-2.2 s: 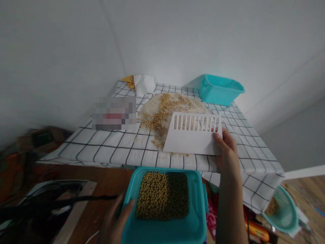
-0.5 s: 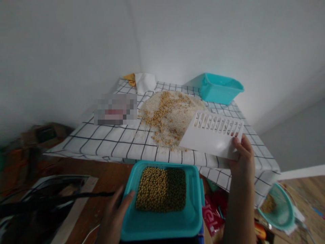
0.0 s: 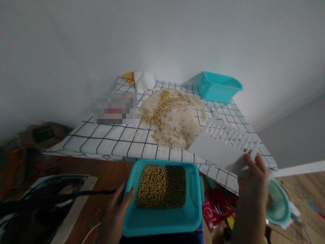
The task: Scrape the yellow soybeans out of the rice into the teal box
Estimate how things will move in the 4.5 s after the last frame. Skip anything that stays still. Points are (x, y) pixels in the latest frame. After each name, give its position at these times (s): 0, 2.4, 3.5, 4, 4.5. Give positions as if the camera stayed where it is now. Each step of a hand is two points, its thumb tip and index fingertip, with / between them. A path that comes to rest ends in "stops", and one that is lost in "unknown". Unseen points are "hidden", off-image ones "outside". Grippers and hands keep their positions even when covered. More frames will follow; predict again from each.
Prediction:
white slotted plastic scraper: (225, 146) (218, 155) (207, 151) (210, 152) (214, 152)
right hand: (247, 155)/(247, 152) (238, 168)/(236, 163) (227, 164)/(227, 160) (229, 164)/(228, 161) (221, 167)/(224, 165)

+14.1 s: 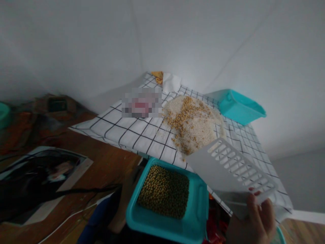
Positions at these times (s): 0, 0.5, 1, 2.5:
white slotted plastic scraper: hidden (236, 182) (233, 138) (216, 127)
teal box with soybeans: hidden hidden (172, 198) (161, 211)

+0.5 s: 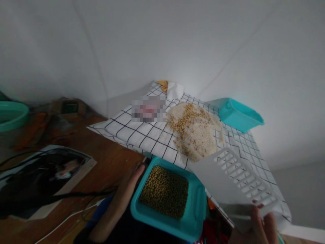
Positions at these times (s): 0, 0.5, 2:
white slotted plastic scraper: (234, 186) (230, 143) (215, 132)
teal box with soybeans: hidden (172, 198) (162, 206)
right hand: (242, 211)/(247, 212) (243, 159)/(242, 156) (230, 141)/(228, 141)

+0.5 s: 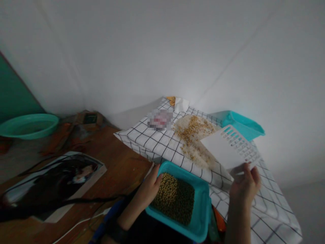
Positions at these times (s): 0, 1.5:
white slotted plastic scraper: (231, 149) (218, 140)
teal box with soybeans: (179, 201) (171, 201)
left hand: (160, 173)/(161, 165) (149, 186)/(159, 156)
right hand: (243, 164)/(242, 161) (232, 148)/(230, 148)

